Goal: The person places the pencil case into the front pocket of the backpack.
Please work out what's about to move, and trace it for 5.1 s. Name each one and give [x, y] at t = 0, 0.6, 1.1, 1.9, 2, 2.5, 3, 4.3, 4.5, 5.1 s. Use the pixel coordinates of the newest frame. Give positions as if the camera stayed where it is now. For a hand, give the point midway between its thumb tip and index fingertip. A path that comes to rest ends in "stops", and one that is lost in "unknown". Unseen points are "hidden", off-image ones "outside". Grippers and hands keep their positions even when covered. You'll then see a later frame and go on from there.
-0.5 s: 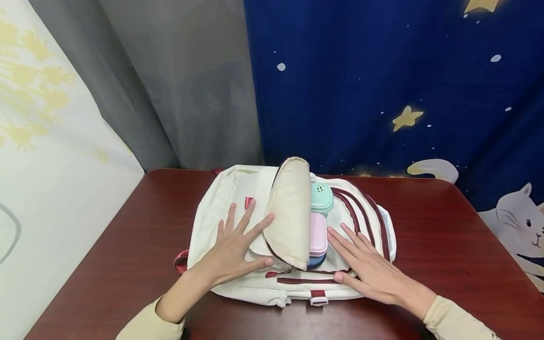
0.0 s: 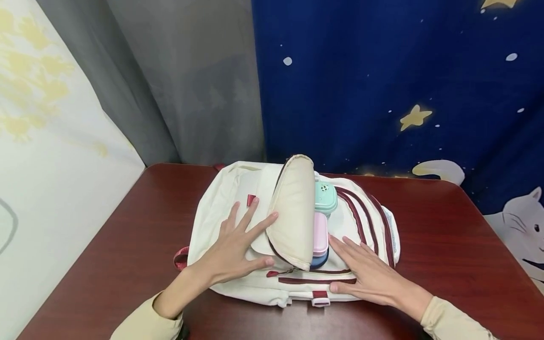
mint green pencil case: [325, 196] [325, 196] [325, 196] [319, 193] [319, 192] [319, 193] [319, 194] [310, 194] stops
right hand: [327, 262] [333, 218] [324, 213] [325, 208] [325, 208] [321, 213] [327, 207] [315, 203] [315, 207] [315, 208]

